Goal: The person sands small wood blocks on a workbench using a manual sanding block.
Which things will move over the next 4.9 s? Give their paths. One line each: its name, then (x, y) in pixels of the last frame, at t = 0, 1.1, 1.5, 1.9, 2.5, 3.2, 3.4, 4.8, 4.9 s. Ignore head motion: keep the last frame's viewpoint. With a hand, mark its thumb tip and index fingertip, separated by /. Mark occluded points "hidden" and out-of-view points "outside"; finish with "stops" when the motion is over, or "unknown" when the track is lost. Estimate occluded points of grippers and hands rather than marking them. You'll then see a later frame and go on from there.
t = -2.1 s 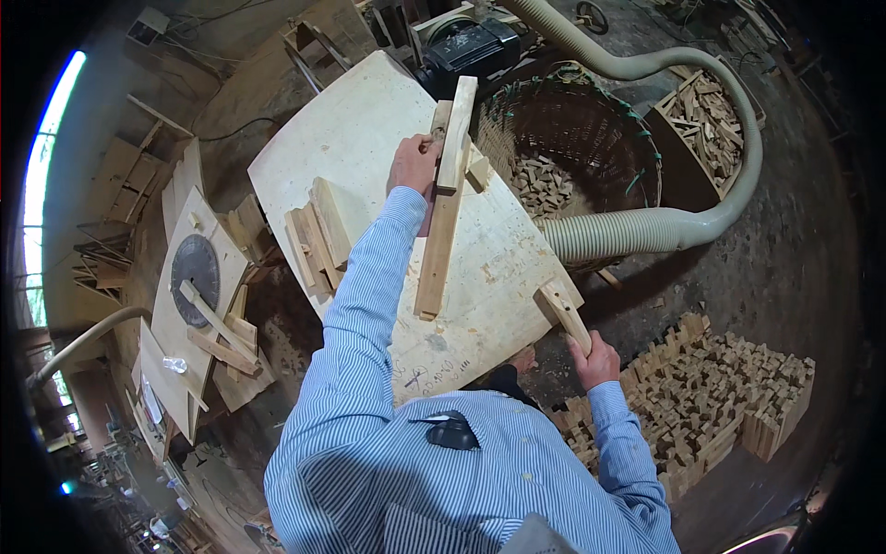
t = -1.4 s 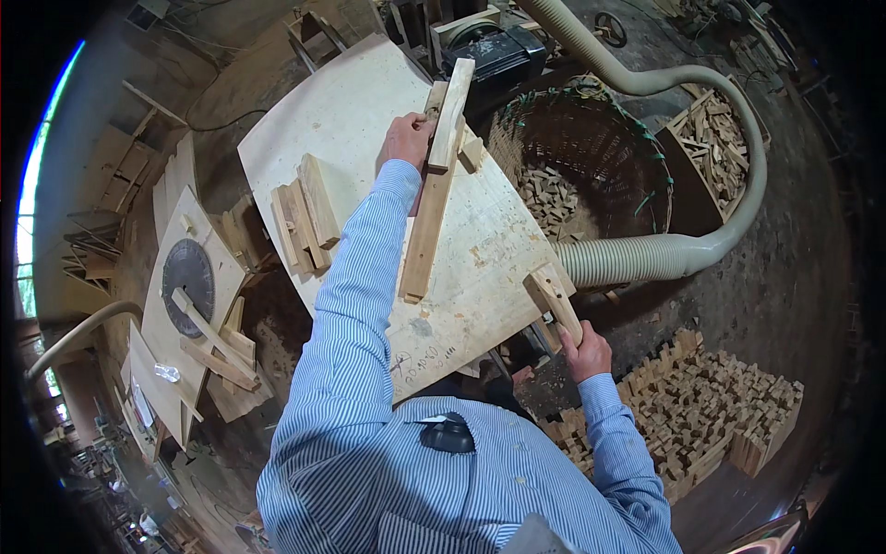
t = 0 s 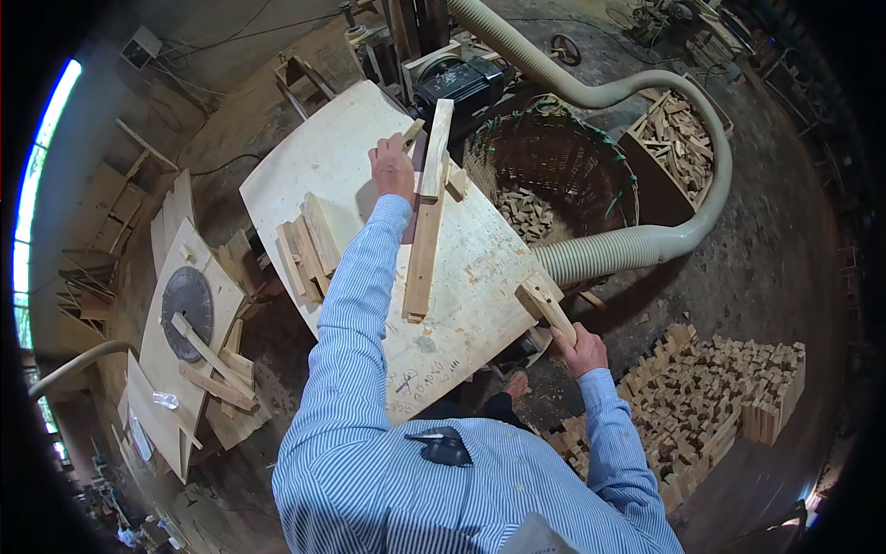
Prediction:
small wood block: (411, 134) (422, 144) (419, 141) (417, 131) (418, 129) (424, 136) (409, 137) (623, 185) hidden
left hand: (402, 154)/(400, 135) (420, 155)/(416, 157) (417, 152)/(413, 152) (414, 143)/(409, 144) (417, 136)/(411, 137) (425, 146)/(413, 138) (404, 150)/(393, 136) (424, 331)/(423, 306) (418, 325)/(417, 300)
right hand: (556, 332)/(571, 336) (555, 338)/(572, 343) (553, 336)/(570, 340) (553, 330)/(567, 333) (553, 323)/(567, 326) (560, 329)/(574, 336) (556, 332)/(572, 337) (629, 180)/(623, 194) (579, 247)/(581, 248)

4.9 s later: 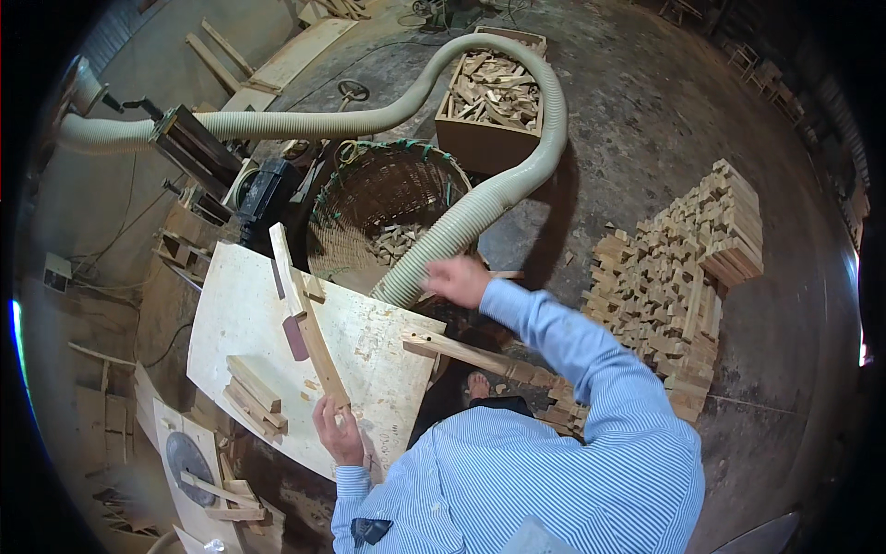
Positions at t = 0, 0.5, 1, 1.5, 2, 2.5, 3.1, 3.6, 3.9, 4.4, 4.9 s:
sliding plywood table with fence and handle: (307, 357) (307, 357) (307, 357) (307, 357) (307, 357) (307, 357) (305, 360) (267, 343) (255, 335) (258, 336) (284, 350)
small pale wood block: (255, 382) (255, 382) (266, 369) (264, 342) (290, 274) (292, 279) (281, 271) (251, 254) (242, 251) (245, 254) (263, 263)
left hand: (347, 412)/(333, 398) (276, 399)/(258, 398) (307, 376)/(284, 368) (287, 361)/(265, 348) (298, 297)/(286, 280) (301, 300)/(290, 296) (291, 293)/(280, 287) (258, 272)/(251, 268) (247, 265)/(240, 262) (248, 267)/(242, 263) (270, 282)/(262, 278)
right hand: (423, 288)/(431, 280) (444, 349)/(441, 316) (454, 348)/(451, 318) (454, 351)/(451, 320) (454, 356)/(449, 324) (453, 355)/(460, 332) (435, 346)/(433, 316) (387, 321)/(385, 293) (365, 311)/(364, 283) (365, 316)/(368, 289) (398, 334)/(399, 307)

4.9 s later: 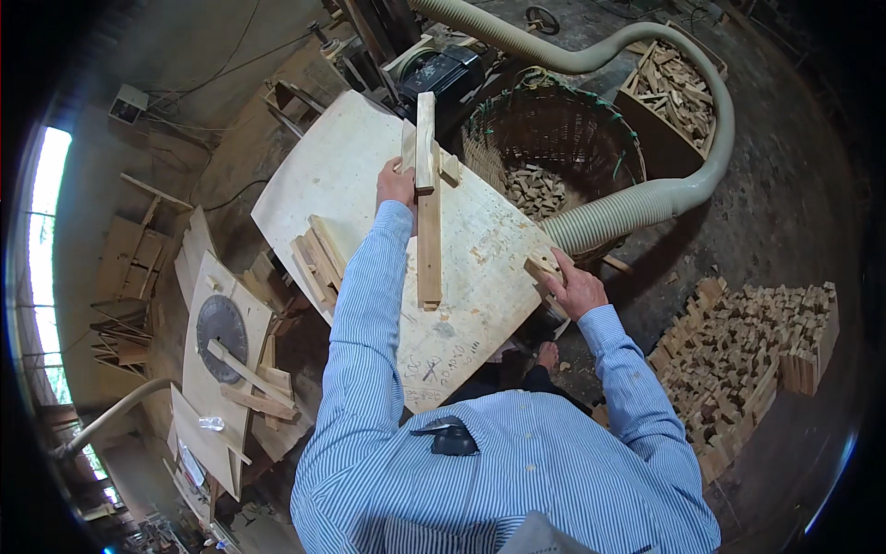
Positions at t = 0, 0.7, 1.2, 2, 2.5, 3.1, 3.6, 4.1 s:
sliding plywood table with fence and handle: (410, 242) (424, 264) (426, 256) (428, 260) (421, 253) (423, 254) (418, 254) (416, 261)
small pale wood block: (408, 145) (417, 169) (412, 164) (419, 146) (417, 146) (415, 146) (407, 146) (406, 147)
left hand: (412, 167)/(401, 160) (409, 188)/(403, 185) (413, 176)/(411, 174) (417, 163)/(410, 164) unknown
right hand: (546, 276)/(556, 248) (563, 303)/(571, 276) (554, 304)/(562, 278) (563, 298)/(572, 268) (562, 290)/(570, 259) stops

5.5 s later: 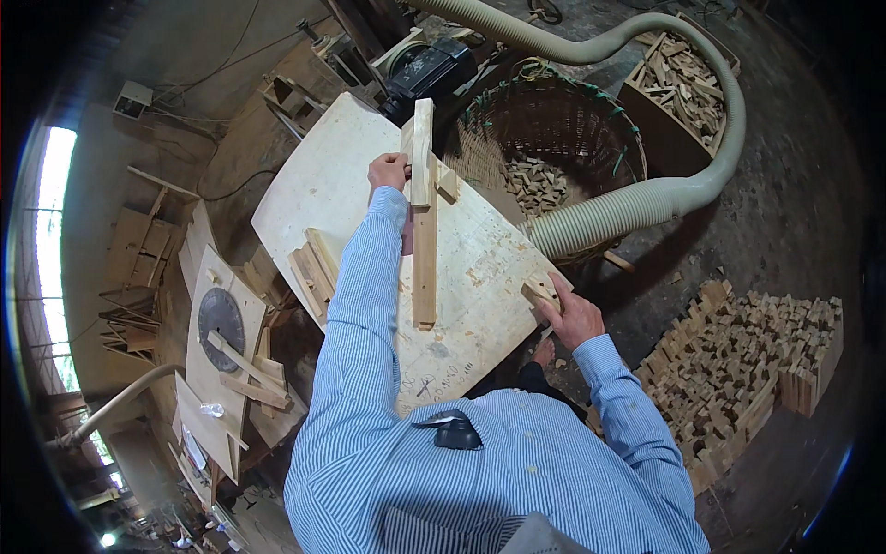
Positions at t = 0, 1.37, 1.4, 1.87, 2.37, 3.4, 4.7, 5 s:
left hand: (406, 154)/(405, 155) (394, 140)/(392, 141) (393, 140)/(391, 141) (406, 150)/(400, 144) (394, 169)/(387, 163) (406, 139)/(406, 142) (395, 133)/(394, 137) (388, 142)/(384, 146)

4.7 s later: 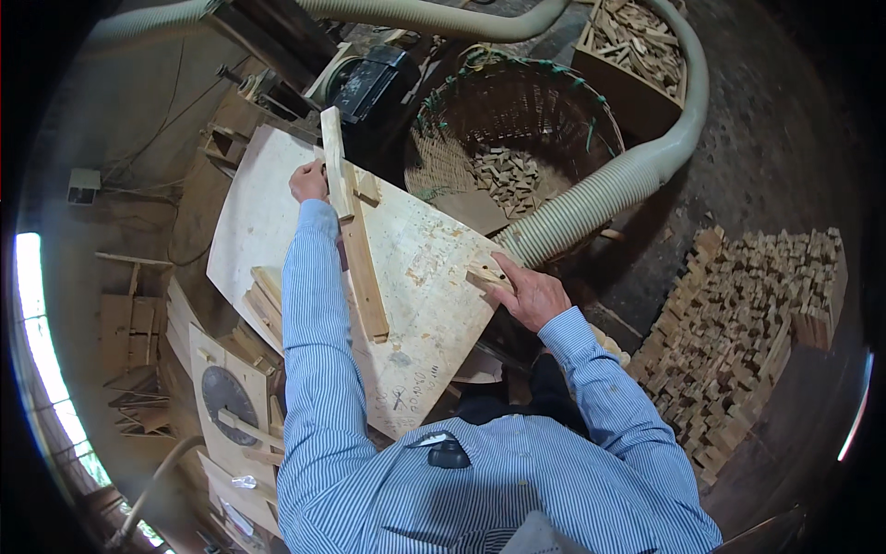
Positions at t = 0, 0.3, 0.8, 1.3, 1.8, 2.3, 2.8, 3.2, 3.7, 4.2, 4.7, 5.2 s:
small pale wood block: (325, 169) hidden hidden hidden (334, 174) (332, 205) (330, 244) (465, 315) (566, 351) (666, 329) (672, 294) (674, 302)
left hand: (319, 158)/(320, 162) (313, 169)/(311, 173) (321, 171)/(315, 179) (325, 171)/(317, 179) (334, 168)/(322, 172) (339, 156)/(330, 174) (325, 242)/(335, 241) (459, 306)/(465, 305) (520, 365)/(519, 345) (548, 345)/(536, 321) (599, 312)/(590, 294) (606, 311)/(600, 295)
right hand: (493, 288)/(499, 252) (485, 297)/(491, 260) (485, 298)/(492, 262) (490, 299)/(496, 260) (496, 291)/(502, 256) (496, 291)/(505, 258) (488, 288)/(499, 257) (504, 318)/(511, 275) (573, 362)/(575, 343) (675, 338)/(668, 328) (680, 295)/(674, 294) (681, 299)/(676, 303)

